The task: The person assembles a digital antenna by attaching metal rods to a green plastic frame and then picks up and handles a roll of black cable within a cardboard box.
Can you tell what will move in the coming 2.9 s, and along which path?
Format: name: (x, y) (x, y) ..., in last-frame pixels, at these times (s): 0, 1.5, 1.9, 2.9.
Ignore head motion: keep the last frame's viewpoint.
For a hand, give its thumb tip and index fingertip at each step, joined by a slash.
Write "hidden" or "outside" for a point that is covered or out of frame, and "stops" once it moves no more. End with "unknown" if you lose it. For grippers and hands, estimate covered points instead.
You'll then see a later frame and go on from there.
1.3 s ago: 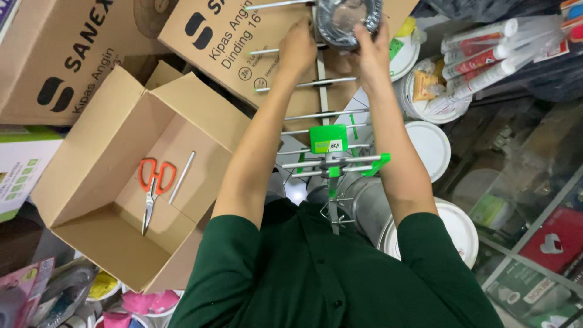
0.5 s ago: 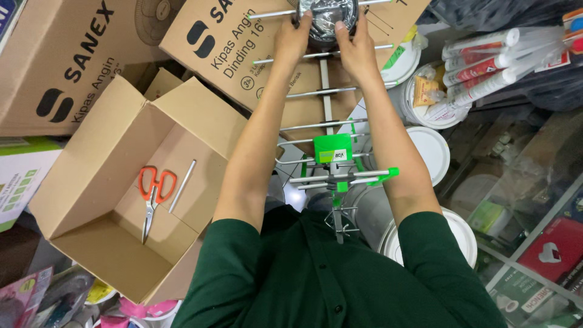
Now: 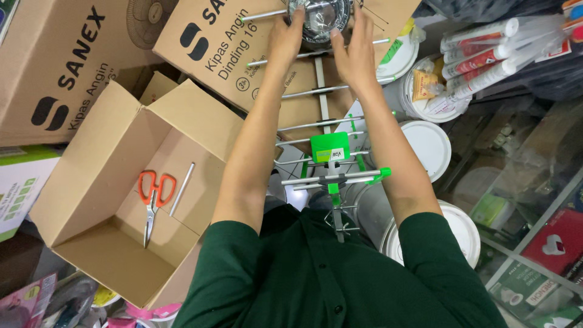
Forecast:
silver and green TV antenna: (329, 145) (337, 177) (341, 215) (444, 267)
plastic-wrapped black cable coil: (320, 16) (337, 41) (355, 98) (532, 197)
left hand: (301, 10)/(285, 12) (324, 42)/(328, 38) (348, 100)/(342, 85) (530, 202)/(525, 171)
right hand: (336, 30)/(356, 4) (325, 111)/(338, 93) (332, 155)/(346, 138) (455, 225)/(482, 217)

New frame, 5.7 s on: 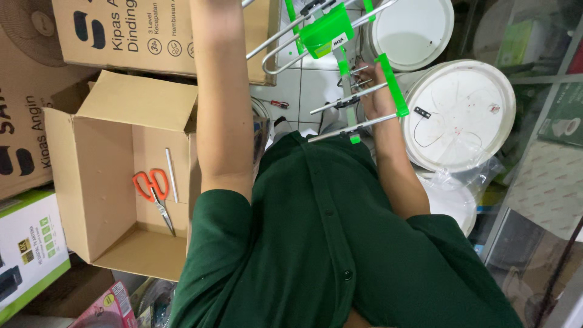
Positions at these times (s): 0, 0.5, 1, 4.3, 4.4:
right hand: (379, 66)/(362, 68) (398, 46)/(392, 40) (391, 25)/outside (342, 117)/(333, 121) (338, 115)/(327, 123)

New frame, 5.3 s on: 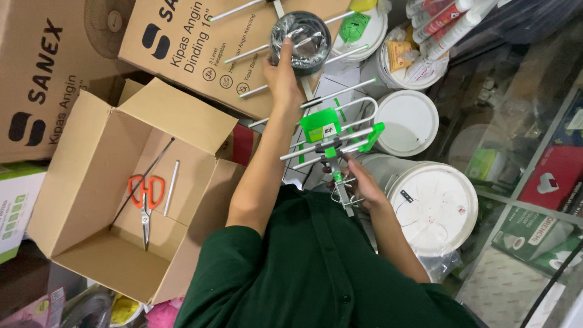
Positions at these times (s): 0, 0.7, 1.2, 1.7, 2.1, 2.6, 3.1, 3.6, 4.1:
silver and green TV antenna: (320, 123) (311, 115) (292, 136) stops
plastic-wrapped black cable coil: (301, 43) (286, 46) stops
black zip tie: (143, 179) (143, 179) (143, 179) (143, 179) (143, 179) (143, 179) (143, 179) (147, 210) (178, 238)
left hand: (286, 40)/(278, 41) (252, 89)/(261, 72) (255, 173)/(260, 150) (244, 279)/(235, 266) outside outside (60, 313)/(41, 300) (47, 322)/(25, 307) outside
right hand: (350, 161)/(339, 153) (344, 150)/(327, 146) (355, 168)/(356, 155) (253, 265)/(247, 254) outside/(131, 324) outside/(41, 324) (100, 239)/(94, 231) (76, 273)/(74, 269) outside

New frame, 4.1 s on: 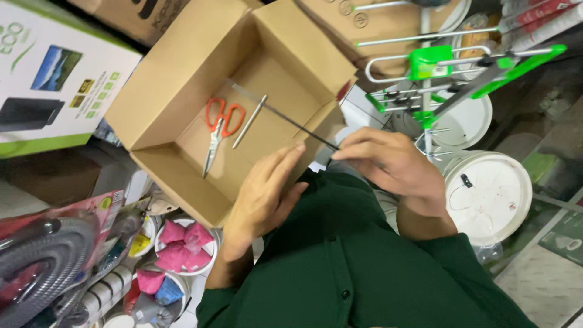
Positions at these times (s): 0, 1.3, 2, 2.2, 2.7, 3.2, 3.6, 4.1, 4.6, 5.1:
plastic-wrapped black cable coil: outside outside outside outside outside (515, 74) (489, 40) (484, 24) stops
black zip tie: (305, 130) (479, 41) (464, 21) (482, 20) (513, 56) (554, 102) (548, 134) (544, 125) (558, 122) (547, 102)
left hand: (303, 185)/(300, 147) outside outside outside outside outside outside outside outside outside
right hand: (354, 162)/(342, 153) (559, 56)/(558, 41) (530, 23)/(526, 14) (549, 10)/(543, 2) outside outside outside outside outside outside

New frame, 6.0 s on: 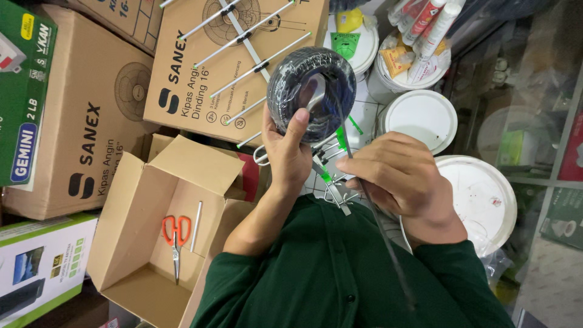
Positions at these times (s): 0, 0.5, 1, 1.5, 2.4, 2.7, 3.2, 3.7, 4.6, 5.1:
silver and green TV antenna: (265, 77) (265, 77) (265, 77) (265, 77) (265, 77) (265, 125) (280, 119) (288, 136) (380, 209) (389, 235)
plastic-wrapped black cable coil: (312, 95) (316, 97) (336, 106) (372, 117) (296, 32) (293, 49) (304, 55) (316, 65) (458, 142) (482, 182)
black zip tie: (366, 191) (427, 141) (390, 97) (412, 92) outside (321, 20) (334, 32) (344, 43) (555, 155) outside
left hand: (302, 113)/(288, 84) (309, 118)/(293, 89) (329, 124)/(315, 94) (371, 157)/(350, 102) (247, 60)/(244, 55) (268, 62)/(263, 57) (276, 63)/(270, 58) (276, 66)/(275, 73) (378, 113)/(372, 107) (407, 131)/(399, 122)
right hand: (342, 181)/(343, 164) (370, 113)/(359, 105) (373, 98)/(365, 75) (403, 96)/(393, 68) (310, 6)/outside (306, 29)/(302, 19) (318, 39)/(314, 29) (333, 47)/(328, 34) (502, 152)/(516, 102) (532, 207)/(572, 158)

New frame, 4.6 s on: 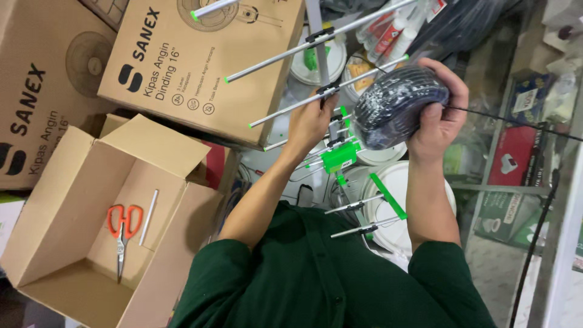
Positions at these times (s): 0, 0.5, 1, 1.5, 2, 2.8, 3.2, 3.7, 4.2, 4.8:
silver and green TV antenna: (338, 155) (347, 162) (346, 165) (349, 172) (350, 174) (345, 164) (335, 167) (332, 170) stops
plastic-wrapped black cable coil: (400, 107) (419, 129) (418, 106) (385, 116) (388, 112) (391, 110) (400, 116) (393, 117) stops
black zip tie: (469, 111) (505, 166) (513, 132) (457, 103) (460, 106) (489, 118) (498, 124) (494, 118) (487, 122) (483, 124)
left hand: (335, 96)/(330, 94) (360, 107)/(353, 101) (361, 118)/(358, 109) (356, 136)/(357, 130) (362, 134)/(360, 131) (366, 138)/(347, 72) (382, 128)/(392, 55) (381, 117)/(377, 67) (384, 116)/(379, 68) (382, 116)/(378, 75)
right hand: (433, 109)/(441, 73) (456, 142)/(480, 102) (457, 117)/(483, 70) (399, 109)/(414, 59) (403, 112)/(405, 62) (420, 120)/(421, 63) (431, 124)/(429, 66) (425, 112)/(430, 69) (425, 116)/(432, 73) (419, 115)/(427, 75)

